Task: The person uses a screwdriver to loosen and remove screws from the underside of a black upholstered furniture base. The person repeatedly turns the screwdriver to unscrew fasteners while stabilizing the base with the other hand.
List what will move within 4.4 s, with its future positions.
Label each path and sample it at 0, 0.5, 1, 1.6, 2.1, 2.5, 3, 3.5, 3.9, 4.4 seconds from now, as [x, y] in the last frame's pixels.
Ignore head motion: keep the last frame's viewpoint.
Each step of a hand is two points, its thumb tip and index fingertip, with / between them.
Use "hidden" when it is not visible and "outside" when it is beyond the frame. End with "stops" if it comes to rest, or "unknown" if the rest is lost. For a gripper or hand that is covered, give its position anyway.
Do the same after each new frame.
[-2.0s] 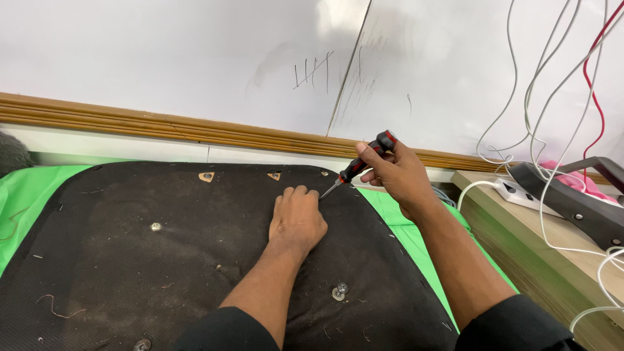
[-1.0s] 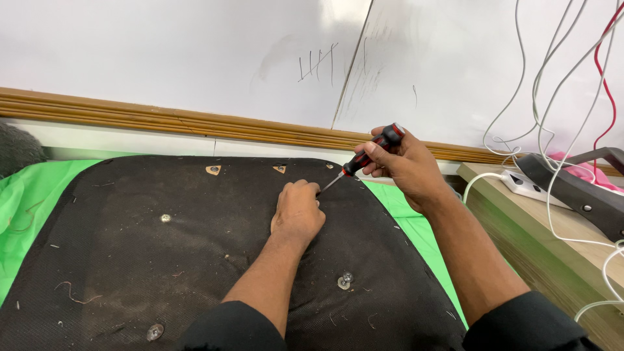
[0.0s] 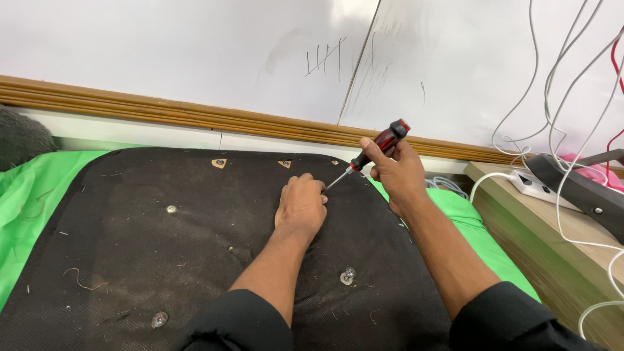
right hand: [364, 141]/[373, 149] [367, 135]/[377, 129] [376, 136]/[385, 113] [379, 135]/[386, 110] [375, 143]/[390, 110] [380, 138]/[386, 106] [376, 138]/[383, 104] [374, 134]/[386, 107] [380, 140]/[387, 102] [374, 139]/[388, 103]

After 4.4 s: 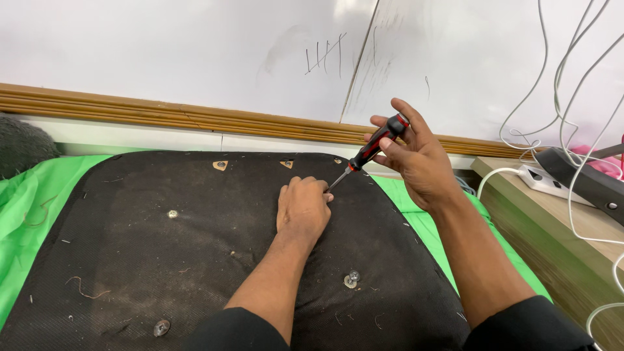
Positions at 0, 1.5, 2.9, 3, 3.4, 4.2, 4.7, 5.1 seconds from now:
right hand: [379, 140]/[394, 103] [373, 138]/[383, 99] [375, 135]/[388, 99] [381, 139]/[392, 101] [374, 133]/[389, 101] [380, 139]/[395, 119] [377, 136]/[393, 118] [382, 139]/[394, 114]

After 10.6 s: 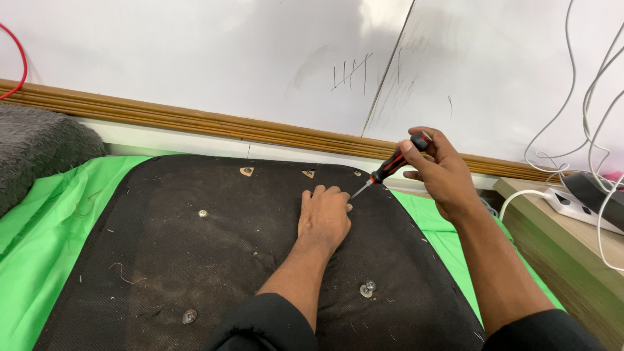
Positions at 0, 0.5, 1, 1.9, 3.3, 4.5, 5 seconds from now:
right hand: [405, 146]/[408, 135] [398, 148]/[412, 123] [403, 147]/[412, 119] [400, 150]/[410, 135] [400, 154]/[405, 131] [406, 149]/[412, 130] [405, 151]/[410, 124]

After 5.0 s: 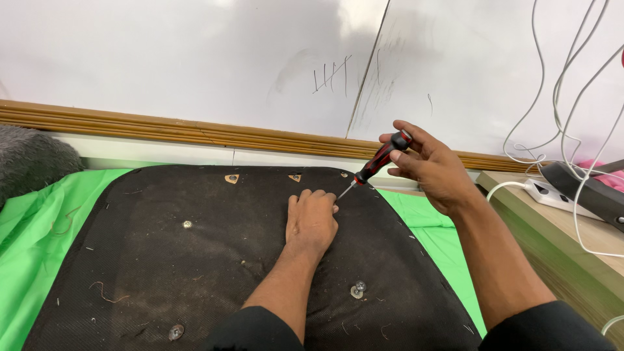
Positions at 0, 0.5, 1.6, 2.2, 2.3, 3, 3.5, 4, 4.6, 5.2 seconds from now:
right hand: [389, 150]/[394, 123] [391, 153]/[389, 123] [385, 150]/[394, 131] [384, 153]/[392, 147] [383, 153]/[392, 151] [384, 155]/[391, 122] [383, 149]/[392, 118] [382, 156]/[385, 123] [386, 151]/[391, 123] [385, 148]/[394, 131]

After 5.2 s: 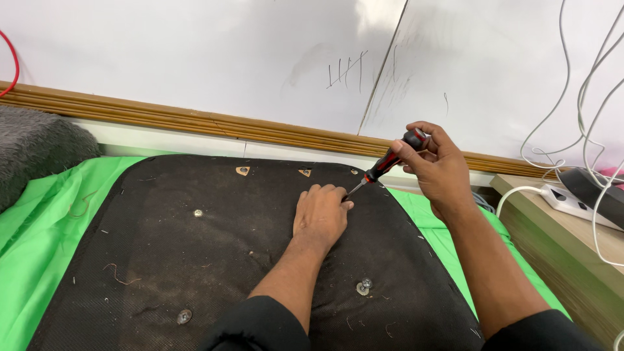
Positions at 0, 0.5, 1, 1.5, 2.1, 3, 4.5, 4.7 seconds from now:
right hand: [396, 145]/[406, 129] [390, 148]/[403, 127] [394, 150]/[413, 120] [397, 150]/[406, 122] [390, 148]/[402, 131] [395, 146]/[405, 119] [393, 146]/[402, 116] [391, 145]/[406, 128]

